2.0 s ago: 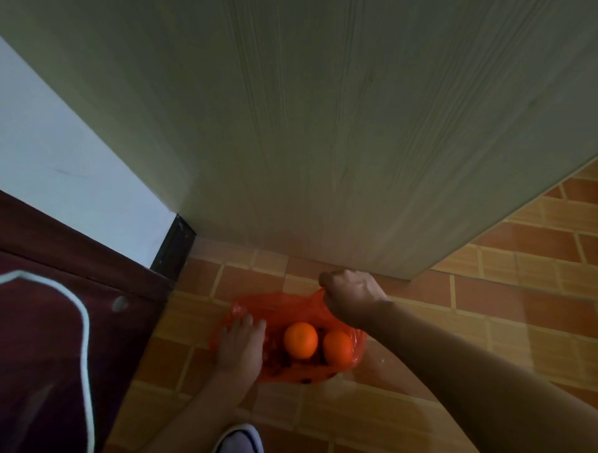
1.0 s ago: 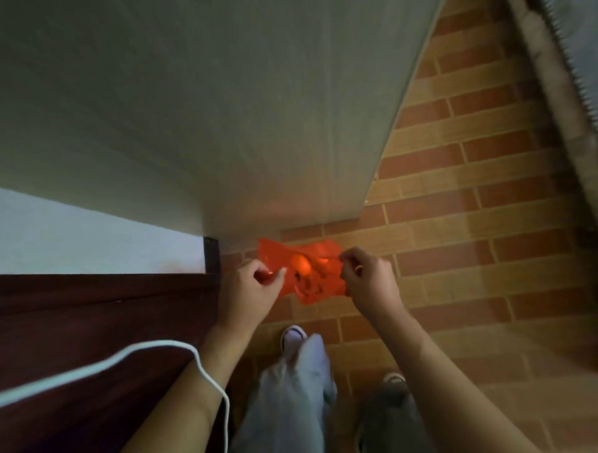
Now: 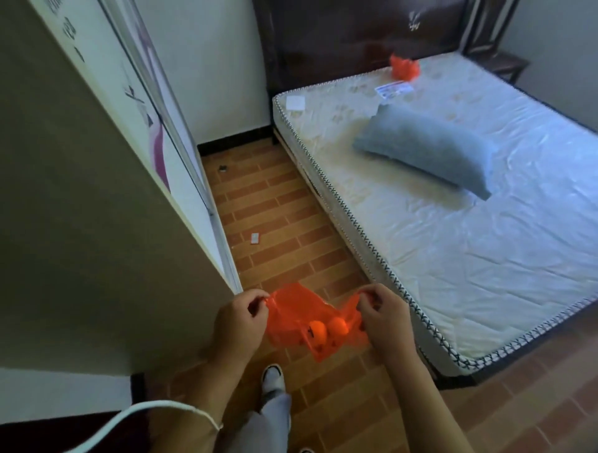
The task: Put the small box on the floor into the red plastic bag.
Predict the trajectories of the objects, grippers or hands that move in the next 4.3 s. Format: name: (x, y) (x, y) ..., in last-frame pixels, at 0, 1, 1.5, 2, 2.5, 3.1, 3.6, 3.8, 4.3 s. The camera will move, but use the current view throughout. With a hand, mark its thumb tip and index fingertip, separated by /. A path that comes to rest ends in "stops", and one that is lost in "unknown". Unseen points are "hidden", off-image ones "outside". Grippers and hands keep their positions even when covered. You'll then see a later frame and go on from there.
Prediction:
red plastic bag with oranges: (313, 322) (332, 172) (316, 149) (297, 158) (285, 187) (279, 204) (281, 219) stops
left hand: (264, 304)/(272, 298) (300, 167)/(301, 162) (288, 154)/(289, 144) (273, 162)/(275, 155) (270, 190)/(271, 185) (272, 201)/(273, 200) (278, 224)/(276, 224) (279, 227)/(278, 229) (280, 221)/(276, 223)
right hand: (362, 298)/(356, 296) (368, 159)/(362, 155) (343, 136)/(338, 134) (317, 146)/(313, 146) (298, 178)/(296, 179) (284, 194)/(286, 196) (294, 214)/(293, 213) (297, 210)/(298, 211) (289, 206)/(290, 206)

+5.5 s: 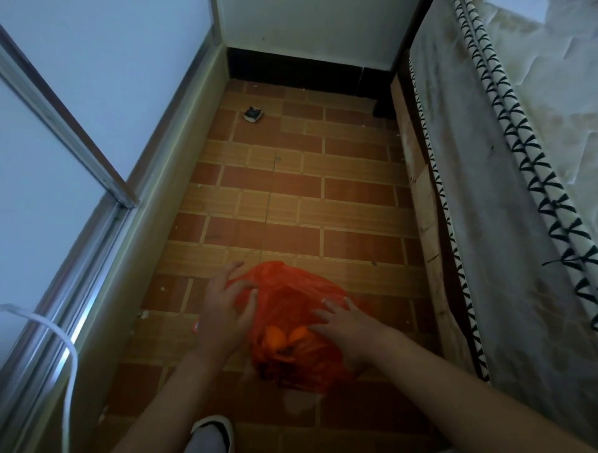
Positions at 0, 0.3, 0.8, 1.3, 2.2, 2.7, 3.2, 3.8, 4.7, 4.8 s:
red plastic bag with oranges: (294, 325) (292, 323) (291, 321) (295, 324) (294, 323) (299, 330) (299, 330) (300, 319) (303, 323) (307, 318)
small red and white box: (213, 318) (213, 318) (220, 318) (217, 339) (224, 348) (284, 316) (306, 307) (297, 292) stops
left hand: (255, 290)/(256, 283) (214, 310)/(202, 294) (223, 332)/(209, 308) (222, 349)/(213, 329) (210, 343)/(213, 345) (276, 299)/(275, 301) (269, 292)/(273, 287) (266, 284)/(259, 251) (275, 270)/(269, 271) (280, 259)/(273, 263)
right hand: (342, 366)/(307, 319) (351, 359)/(316, 306) (334, 345)/(315, 297) (341, 335)/(323, 302) (324, 334)/(303, 299) (302, 350)/(290, 294) (315, 305)/(313, 299) (324, 324)/(323, 308) (355, 267)/(351, 269) (365, 259)/(358, 260)

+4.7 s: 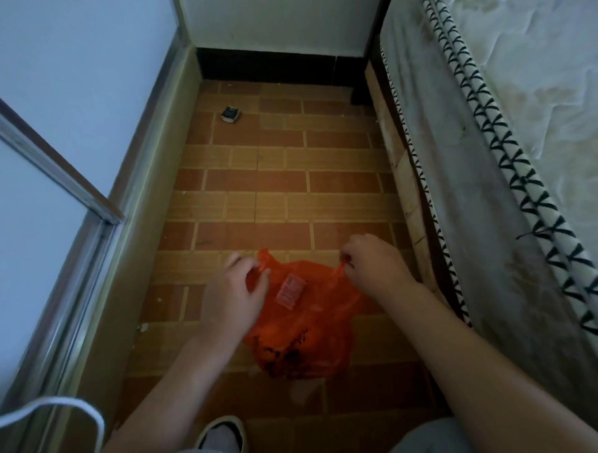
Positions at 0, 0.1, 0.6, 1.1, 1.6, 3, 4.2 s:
red plastic bag with oranges: (301, 318) (304, 313) (318, 222) hidden hidden outside (292, 35)
small red and white box: (291, 290) (292, 287) (261, 135) hidden hidden outside hidden
left hand: (267, 271)/(261, 271) (271, 260)/(264, 264) (229, 96)/(209, 110) unknown
right hand: (345, 259)/(341, 261) (353, 250)/(347, 251) (474, 211)/(452, 190) unknown

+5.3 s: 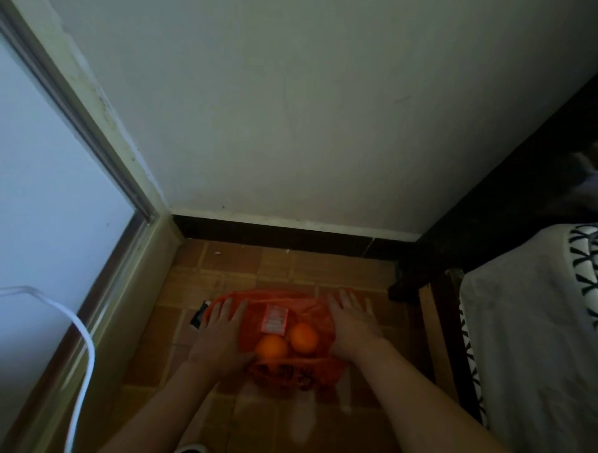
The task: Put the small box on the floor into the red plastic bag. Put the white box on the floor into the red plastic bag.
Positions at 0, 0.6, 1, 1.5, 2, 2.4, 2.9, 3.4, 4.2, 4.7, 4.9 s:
red plastic bag with oranges: (290, 341) (291, 338) (293, 337) (275, 337) (276, 337) (279, 338) (292, 339) (282, 336) (287, 308) hidden hidden
small red and white box: (275, 319) (275, 319) (275, 319) (275, 319) (275, 319) (275, 319) (275, 319) (275, 319) (276, 295) hidden hidden
small black box: (200, 316) (200, 316) (200, 316) (210, 308) (214, 290) (218, 274) (271, 319) (250, 314) (258, 299) hidden hidden
left hand: (266, 350)/(246, 294) (266, 361)/(266, 302) (271, 329)/(267, 300) (213, 311)/(206, 294) (207, 335)/(209, 314) (226, 288)/(216, 263) (272, 329)/(274, 303) (229, 323)/(219, 309) (242, 253)/(238, 261) unknown
right hand: (327, 343)/(331, 288) (320, 353)/(324, 315) (337, 331)/(338, 294) (301, 313)/(297, 295) (303, 322)/(298, 304) (310, 317)/(301, 300) (321, 308)/(305, 298) (324, 304)/(310, 291) (351, 288)/(347, 254) unknown

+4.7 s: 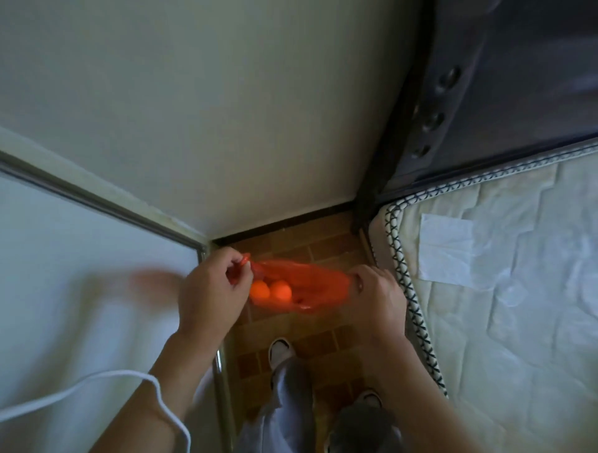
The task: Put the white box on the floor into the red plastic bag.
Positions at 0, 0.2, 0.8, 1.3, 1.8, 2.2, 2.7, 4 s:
red plastic bag with oranges: (297, 286) (335, 304) hidden hidden hidden hidden hidden hidden
left hand: (248, 265)/(244, 268) (268, 258)/(261, 269) unknown
right hand: (360, 282)/(352, 277) (417, 277)/(410, 265) unknown

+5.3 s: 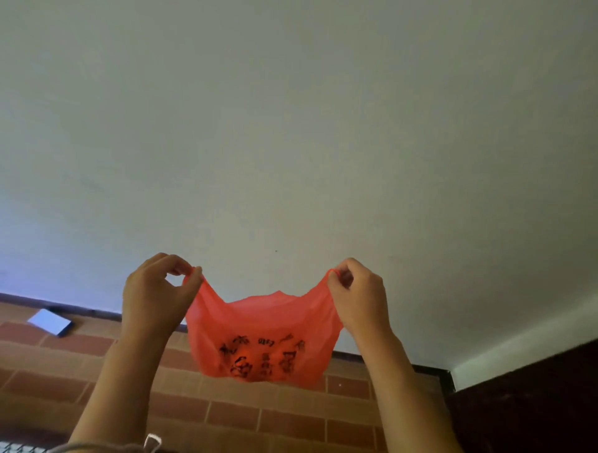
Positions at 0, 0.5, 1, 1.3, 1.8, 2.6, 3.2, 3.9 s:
red plastic bag with oranges: (264, 338) (209, 253) (176, 253) (151, 269) (38, 252) outside outside outside
left hand: (197, 274)/(191, 279) (153, 238)/(152, 240) (99, 250)/(99, 250) (61, 259)/(64, 261) outside outside outside outside
right hand: (333, 272)/(334, 282) (238, 217)/(245, 222) (186, 203)/(194, 206) (147, 210)/(154, 212) (56, 197)/(63, 199) outside outside outside

